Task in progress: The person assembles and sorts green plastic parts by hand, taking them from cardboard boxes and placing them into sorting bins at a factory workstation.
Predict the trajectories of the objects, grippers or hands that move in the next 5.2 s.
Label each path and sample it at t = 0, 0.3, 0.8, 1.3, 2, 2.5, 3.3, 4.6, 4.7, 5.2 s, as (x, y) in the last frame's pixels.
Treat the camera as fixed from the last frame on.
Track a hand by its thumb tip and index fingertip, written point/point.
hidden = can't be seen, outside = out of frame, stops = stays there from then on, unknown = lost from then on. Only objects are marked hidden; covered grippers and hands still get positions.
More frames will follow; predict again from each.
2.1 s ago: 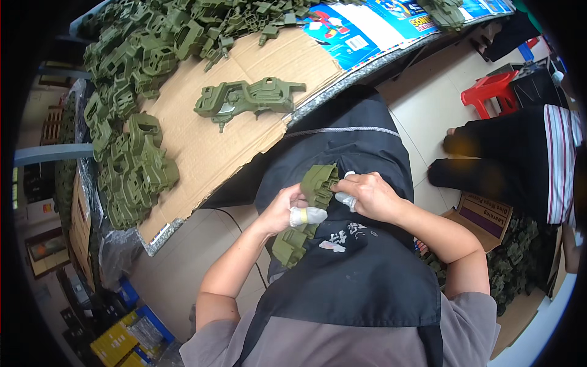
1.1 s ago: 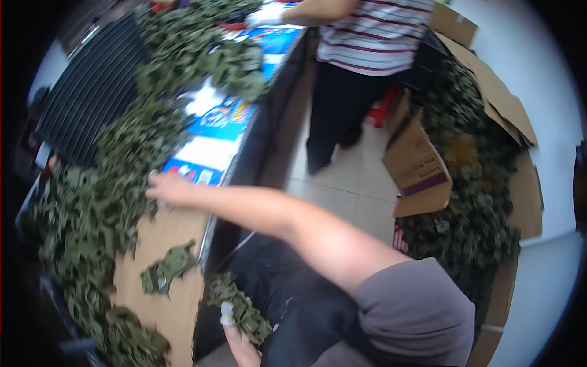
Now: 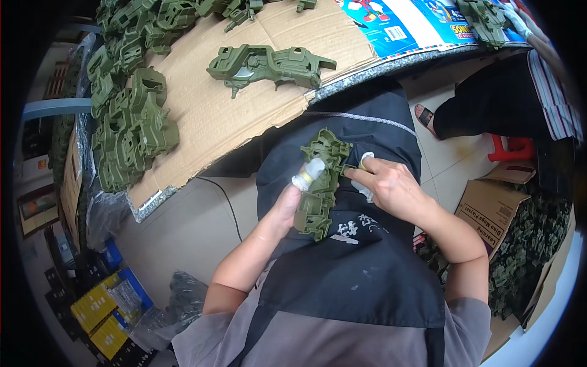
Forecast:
green plastic toy vehicle body half: (320, 185) (322, 184) (326, 185) (324, 180) (244, 154) (271, 166) (303, 202) stops
green toy vehicle body half with white sticker: (269, 68) (269, 68) (269, 68) (269, 68) (246, 140) (268, 157) (303, 195) stops
small green plastic insert: (341, 170) (336, 209) (332, 208) hidden hidden hidden hidden hidden hidden hidden
left hand: (310, 168)/(327, 164) (312, 164)/(328, 163) (319, 165)/(334, 162) (320, 161)/(329, 154) (262, 152)/(215, 128) (208, 203)/(142, 176) (307, 209)/(325, 170) (300, 211)/(320, 170) (303, 209)/(323, 173) (301, 203)/(321, 172)
right hand: (376, 187)/(352, 173) (363, 218)/(348, 214) (359, 216)/(342, 210) (356, 206)/(334, 201) (289, 190)/(285, 135) (330, 187)/(315, 135) (350, 207)/(330, 176) (349, 203)/(331, 169) (348, 203)/(331, 172) (350, 198)/(325, 175)

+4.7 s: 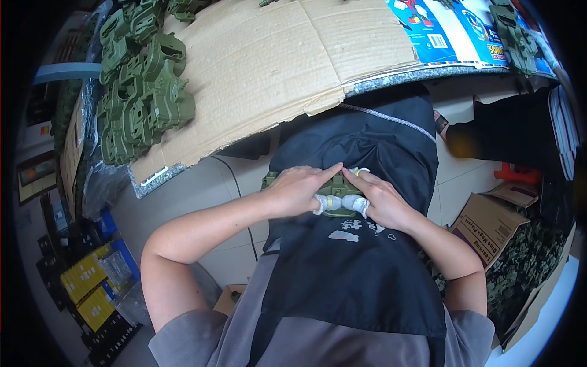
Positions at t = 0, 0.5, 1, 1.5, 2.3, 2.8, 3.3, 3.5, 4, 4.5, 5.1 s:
green plastic toy vehicle body half: (316, 198) (318, 197) (318, 194) (314, 194) (312, 197) (332, 148) (358, 198) (388, 171) (416, 106) (516, 37) (504, 23)
green toy vehicle body half with white sticker: (319, 191) (320, 190) (321, 187) (317, 185) (309, 185) (329, 138) (359, 188) (385, 158) (409, 95) (517, 33) (503, 20)
left hand: (314, 203)/(339, 168) (313, 196)/(338, 167) (320, 191)/(332, 163) (317, 190)/(331, 161) (288, 203)/(291, 154) (318, 156)/(277, 99) (333, 195)/(322, 124) (322, 200)/(280, 95) (296, 153)/(228, 57) (185, 105)/(150, 58) (140, 27)/(119, 31)
right hand: (361, 202)/(347, 168) (363, 198)/(341, 170) (359, 192)/(342, 166) (355, 188)/(336, 166) (315, 199)/(285, 150) (340, 162)/(352, 101) (369, 199)/(373, 154) (410, 199)/(435, 138) (418, 143)/(449, 92) (499, 49)/(513, 40) (475, 113)/(485, 92)

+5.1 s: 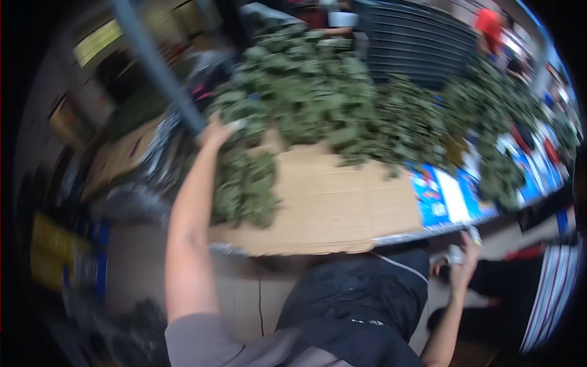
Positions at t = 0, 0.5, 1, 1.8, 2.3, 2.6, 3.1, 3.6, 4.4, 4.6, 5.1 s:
green plastic toy vehicle body half: hidden (273, 110) (345, 218) (311, 276) (327, 295) (331, 303) (330, 308) (331, 303) (343, 294) (341, 298) (342, 302)
green toy vehicle body half with white sticker: hidden (280, 108) (348, 212) (346, 203) (355, 205) stops
small green plastic insert: hidden hidden hidden hidden (425, 177) (360, 292) (357, 293) hidden hidden hidden hidden
small green plastic insert: hidden hidden hidden hidden hidden hidden hidden hidden (378, 292) (354, 314) hidden
left hand: (233, 126)/(214, 114) (237, 120)/(247, 104) (317, 240)/(317, 195) (302, 282)/(321, 262) (330, 293)/(341, 267) (339, 297)/(350, 287) (343, 309)/(351, 293) (345, 302)/(351, 287) (338, 284)/(350, 294) (340, 284)/(347, 282) (342, 286)/(349, 283)
right hand: (453, 250)/(462, 233) (396, 240)/(421, 212) (370, 268)/(410, 229) (365, 216)/(361, 188) (426, 190)/(428, 177) (371, 304)/(366, 294) (365, 305)/(359, 295) (370, 295)/(361, 283) (381, 307)/(387, 298) (371, 328)/(364, 317) (368, 323)/(356, 318)

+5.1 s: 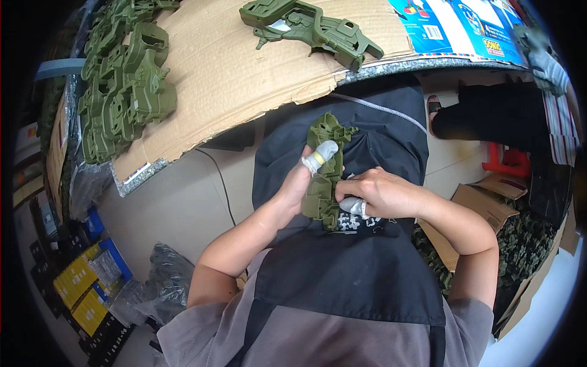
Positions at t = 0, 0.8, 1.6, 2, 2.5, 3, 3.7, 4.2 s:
green plastic toy vehicle body half: (325, 172) (269, 165) (240, 144) (247, 152) (308, 194) (304, 197) (305, 182) (323, 184)
green toy vehicle body half with white sticker: (310, 32) (310, 32) (245, 129) (248, 140) (310, 185) (307, 189) (300, 173) (316, 175)
left hand: (319, 150)/(328, 142) (250, 155)/(275, 130) (265, 145)/(220, 114) (220, 161)/(206, 116) (304, 196)/(328, 155) (303, 196)/(327, 160) (291, 201)/(280, 146) (299, 191)/(306, 145)
right hand: (364, 203)/(346, 198) (357, 73)/(338, 19) (302, 187)/(300, 127) (315, 179)/(302, 125) (356, 194)/(337, 161) (354, 191)/(330, 169) (332, 176)/(323, 126) (325, 184)/(293, 142)

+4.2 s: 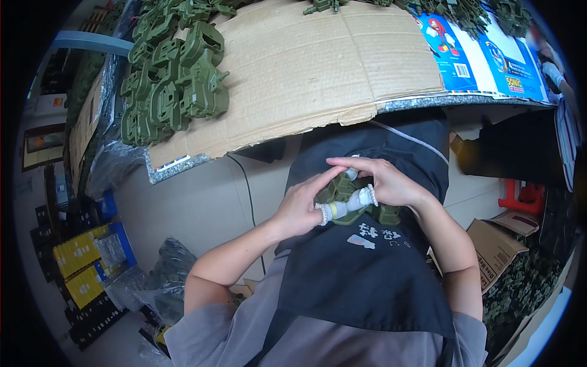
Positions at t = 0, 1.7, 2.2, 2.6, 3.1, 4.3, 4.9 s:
green plastic toy vehicle body half: (353, 202) (530, 78) (520, 58) stops
green toy vehicle body half with white sticker: (347, 194) (527, 71) (520, 55) stops
green plastic toy vehicle body half: hidden hidden (201, 72) (256, 140) (293, 88) (305, 177) (321, 194)
green toy vehicle body half with white sticker: (205, 71) (205, 71) (205, 65) (256, 129) (300, 76) (326, 53) (326, 53)
left hand: (329, 207)/(341, 166) (295, 108)/(247, 17) (203, 121)/(189, 87) (245, 161)/(179, 102) (325, 150)/(239, 84) (303, 169)/(322, 144) (325, 177)/(343, 163)
right hand: (353, 204)/(330, 161) (548, 127)/(549, 107) (452, 66)/(462, 40) (346, 152)/(303, 108) (325, 133)/(346, 45) (419, 23)/(424, 5) (423, 25)/(424, 22)

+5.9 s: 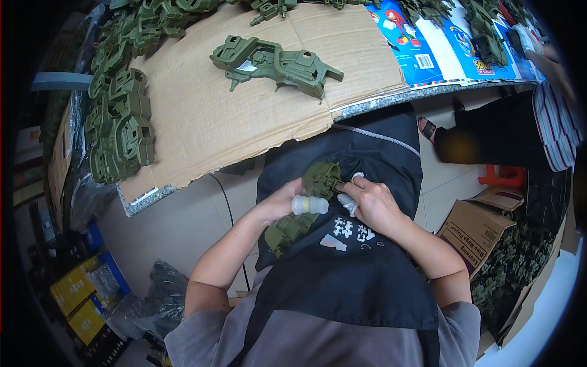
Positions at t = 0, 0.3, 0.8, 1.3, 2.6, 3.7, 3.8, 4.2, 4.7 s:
green plastic toy vehicle body half: (303, 209) (303, 209) (299, 206) (289, 186) (290, 202) (247, 173) (250, 178) (299, 225) (305, 223)
green toy vehicle body half with white sticker: (274, 66) (274, 66) (274, 66) (274, 66) (274, 66) (241, 161) (246, 166) (305, 219) (309, 217)
left hand: (320, 206)/(326, 179) (322, 207)/(326, 184) (316, 204)/(323, 181) (291, 162)/(298, 151) (287, 186)/(284, 172) (255, 170)/(236, 142) (247, 175)/(243, 146) (324, 233)/(338, 187) (308, 222)/(333, 189)
right hand: (351, 201)/(340, 188) (347, 198)/(337, 188) (343, 197)/(331, 186) (418, 30)/(409, 14) (320, 231)/(303, 230) (321, 202)/(315, 142) (310, 209)/(296, 155) (352, 228)/(327, 190) (346, 218)/(330, 197)

